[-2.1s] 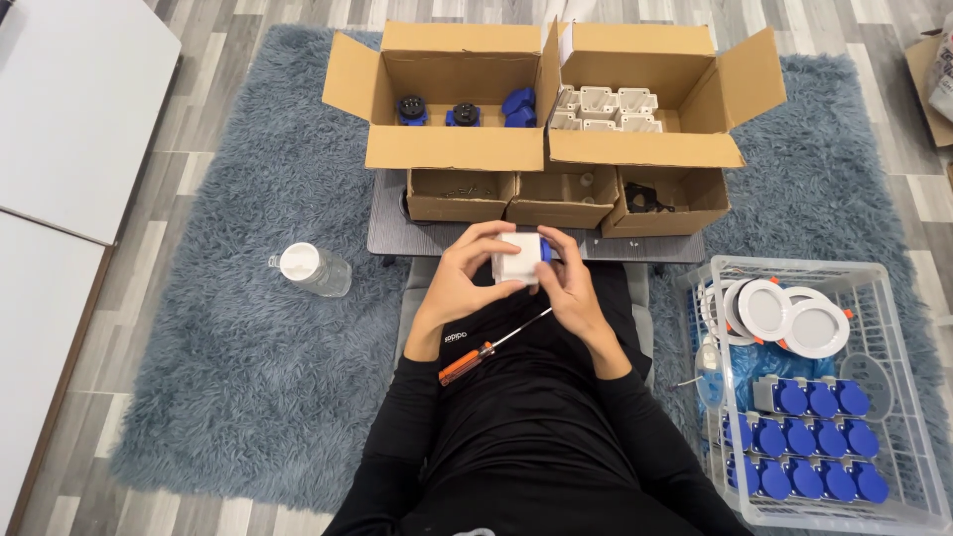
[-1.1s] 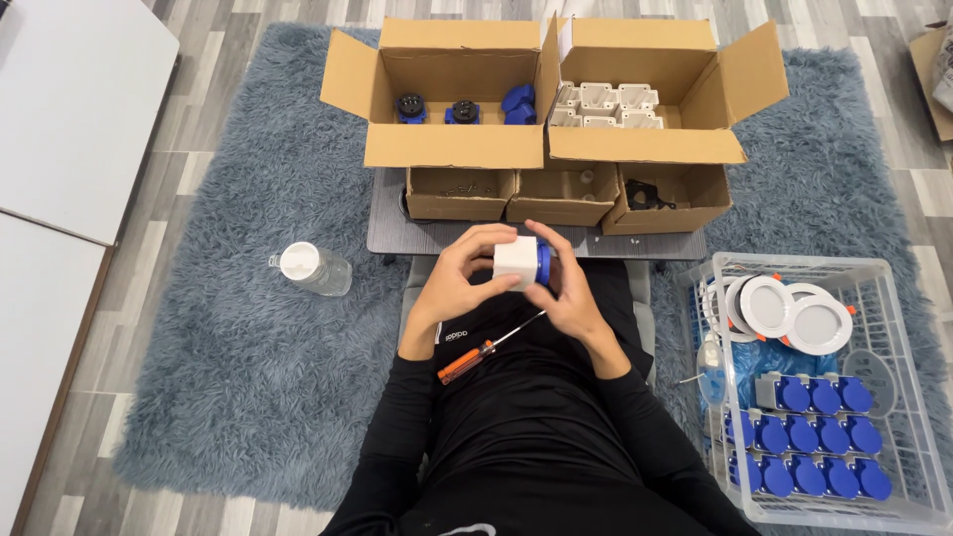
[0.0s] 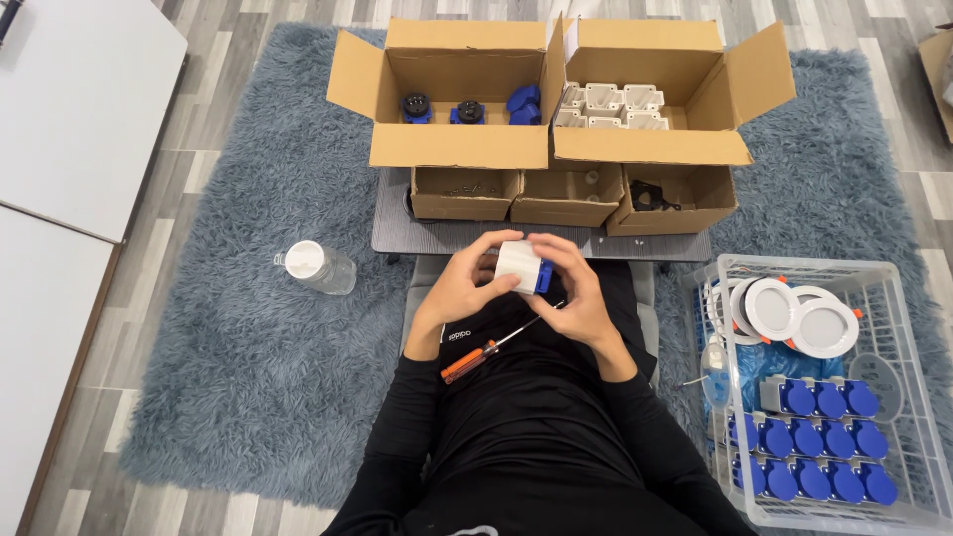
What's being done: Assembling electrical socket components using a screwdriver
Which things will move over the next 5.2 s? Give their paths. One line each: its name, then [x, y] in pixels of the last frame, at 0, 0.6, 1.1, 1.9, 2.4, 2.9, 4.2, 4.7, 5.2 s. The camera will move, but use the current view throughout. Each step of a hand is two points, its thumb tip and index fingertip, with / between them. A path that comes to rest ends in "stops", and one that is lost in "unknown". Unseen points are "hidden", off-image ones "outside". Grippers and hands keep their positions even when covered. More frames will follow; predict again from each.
assembled white and blue socket: [524, 268] [525, 267] [518, 274] [530, 270] [520, 278] [559, 281] [786, 377] hidden hidden
grey folding lap table: [541, 228] [541, 228] [541, 228] [541, 228] [541, 228] [541, 228] [541, 228] [541, 228] [531, 295]
left hand: [518, 281]/[519, 237] [526, 299]/[522, 236] [512, 272]/[523, 240] [528, 295]/[526, 242] [513, 268]/[523, 245] [555, 305]/[562, 256] [508, 254]/[508, 236] [313, 247]/[308, 237] [374, 256]/[379, 259]
right hand: [518, 293]/[531, 248] [527, 283]/[537, 235] [520, 299]/[533, 253] [528, 294]/[540, 245] [521, 300]/[521, 275] [568, 299]/[566, 277] [766, 372]/[784, 368] [731, 281]/[722, 274] [689, 293]/[679, 291]

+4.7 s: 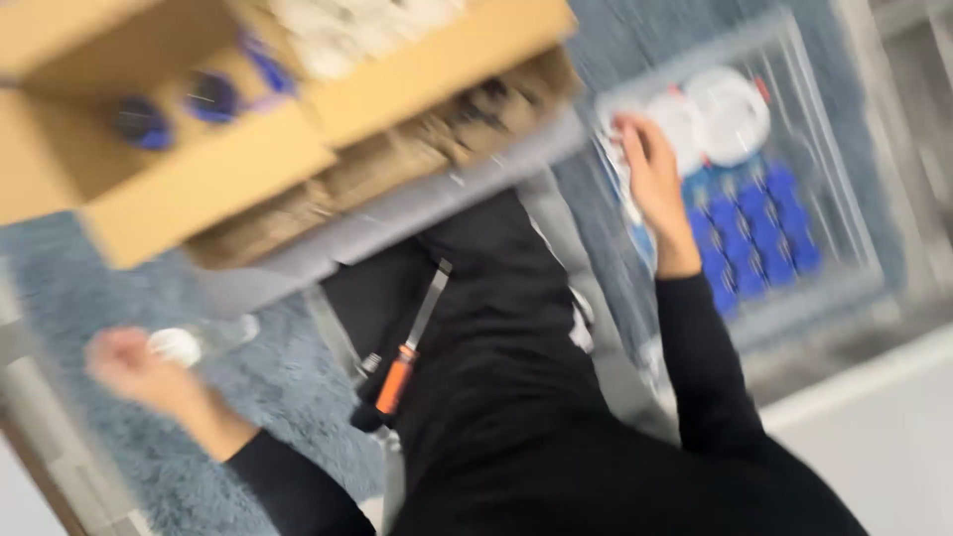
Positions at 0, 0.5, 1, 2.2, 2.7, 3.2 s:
orange-handled screwdriver: [408, 350] [408, 350] [408, 350] [445, 421] [433, 417] [404, 455]
grey folding lap table: [402, 213] [417, 245] [407, 231] [318, 179] stops
left hand: [132, 337]/[114, 332] [219, 289]/[231, 278] [213, 275]/[235, 267] [270, 341]/[268, 323] [376, 412]/[356, 404] [371, 401]/[355, 395]
right hand: [626, 133]/[616, 121] [591, 142]/[580, 142] [588, 130]/[575, 134] [448, 447]/[437, 436] [430, 436]/[424, 427] [390, 495]/[382, 489]

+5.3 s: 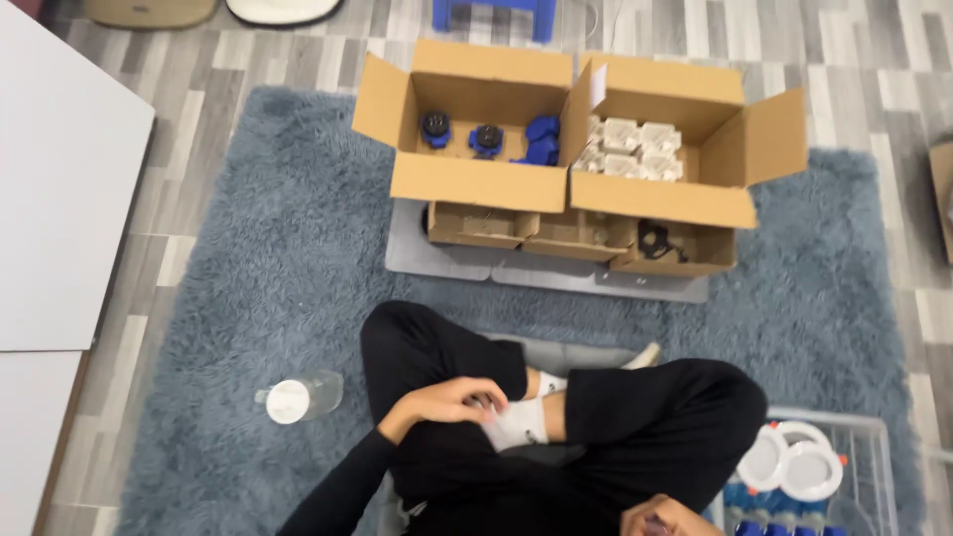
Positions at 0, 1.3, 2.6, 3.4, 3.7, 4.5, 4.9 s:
orange-handled screwdriver: [655, 526] [532, 459] stops
grey folding lap table: [545, 268] [545, 268] [526, 287] [553, 270] [540, 256] stops
blue and black socket insert: [542, 149] [542, 149] [542, 149] [542, 149] [527, 158] [537, 109] [510, 236]
left hand: [487, 419]/[501, 411] [166, 463]/[157, 458] [371, 261]/[360, 247] [479, 144]/[479, 116] [525, 178]/[528, 151] [522, 119]/[503, 105] [497, 265]/[489, 214]
right hand: outside outside [670, 296]/[679, 290] [685, 294]/[685, 285] [683, 284]/[685, 281] [709, 276]/[716, 261] [683, 247]/[676, 235]

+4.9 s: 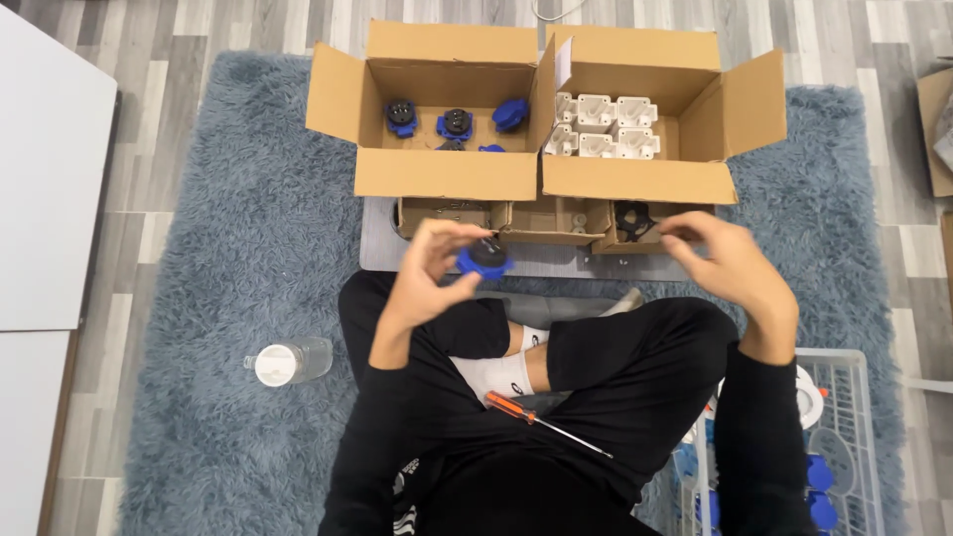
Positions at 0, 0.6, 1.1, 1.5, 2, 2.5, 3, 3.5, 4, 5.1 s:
blue and black socket insert: [485, 259] [497, 279] [503, 275] [505, 274] [510, 286] [505, 274] [514, 269] [519, 280] [514, 288] [515, 279]
black rubber gasket: hidden hidden hidden [631, 232] [633, 244] [535, 277] [518, 275] stops
left hand: [476, 284]/[463, 233] [501, 302]/[493, 281] [517, 301]/[501, 269] [520, 298]/[506, 264] [526, 310]/[510, 270] [512, 286]/[508, 257] [509, 281]/[519, 277] [510, 281]/[514, 282] [500, 288]/[508, 287] [503, 291]/[504, 294]
right hand: [673, 246]/[667, 230] [610, 218]/[628, 227] [636, 233]/[643, 225] [640, 227]/[644, 217] [655, 241]/[664, 233] [551, 282]/[556, 273] [530, 286]/[532, 271] [531, 284]/[530, 278] [526, 290]/[526, 289] [527, 289]/[526, 287]

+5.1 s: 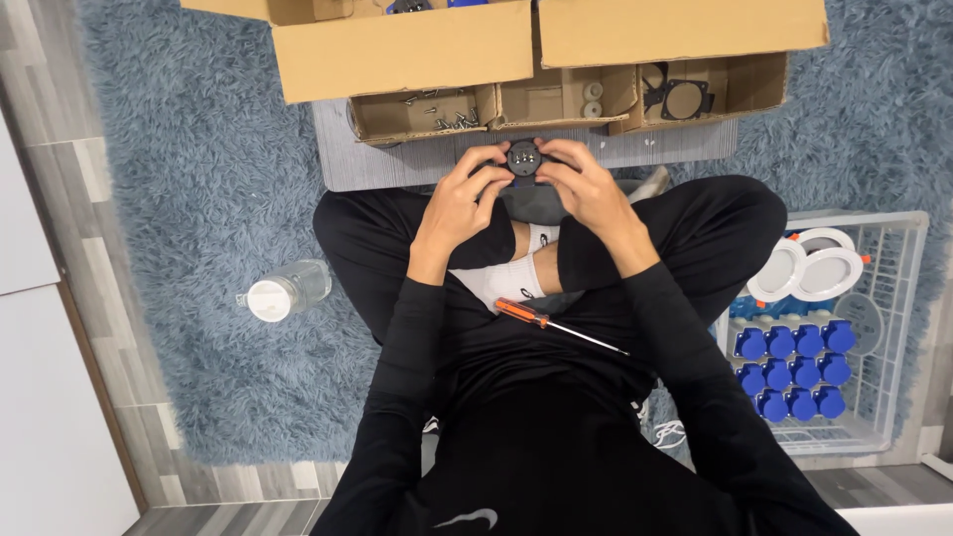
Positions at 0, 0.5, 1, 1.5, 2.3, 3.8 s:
blue and black socket insert: [523, 158] [519, 154] [517, 148] [507, 142] [467, 136] [520, 183]
white socket housing: hidden hidden hidden outside outside [522, 195]
left hand: [508, 178]/[510, 181] [533, 184]/[504, 135] [530, 179]/[503, 127] [519, 172]/[498, 117] [481, 178]/[454, 107] [541, 211]/[531, 111]
right hand: [538, 169]/[537, 168] [543, 167]/[531, 165] [544, 161]/[540, 163] outside outside [537, 198]/[538, 150]

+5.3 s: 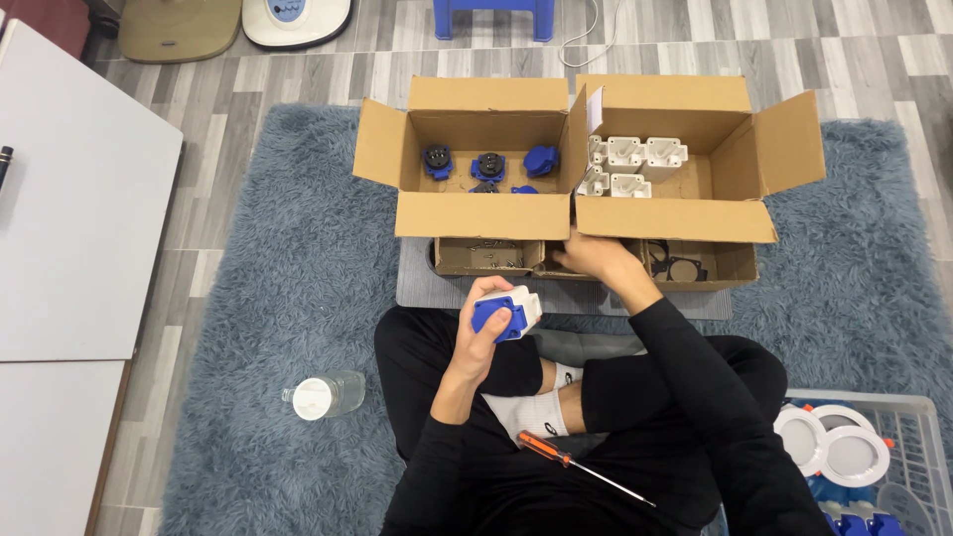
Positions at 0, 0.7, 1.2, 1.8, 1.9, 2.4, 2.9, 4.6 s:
blue and black socket insert: [497, 319] [495, 310] [504, 311] [511, 319] [515, 320] [540, 336] [559, 360] [559, 283]
white socket housing: [520, 308] [514, 302] [522, 304] [525, 309] [527, 310] [538, 315] [555, 338] [556, 294]
small white round plug: hidden [592, 251] [545, 313] [547, 315] [547, 315] hidden hidden hidden
left hand: [509, 309]/[510, 289] [505, 298]/[505, 283] [516, 301]/[514, 286] [528, 312]/[525, 292] [535, 319]/[528, 294] [566, 340]/[541, 305] [578, 373]/[568, 334] unknown
right hand: [553, 255]/[570, 237] [592, 264]/[584, 246] [546, 327]/[543, 308] [550, 322]/[545, 310] [551, 325]/[548, 316] [558, 312]/[548, 317] [564, 309]/[543, 339] [552, 306]/[575, 271]

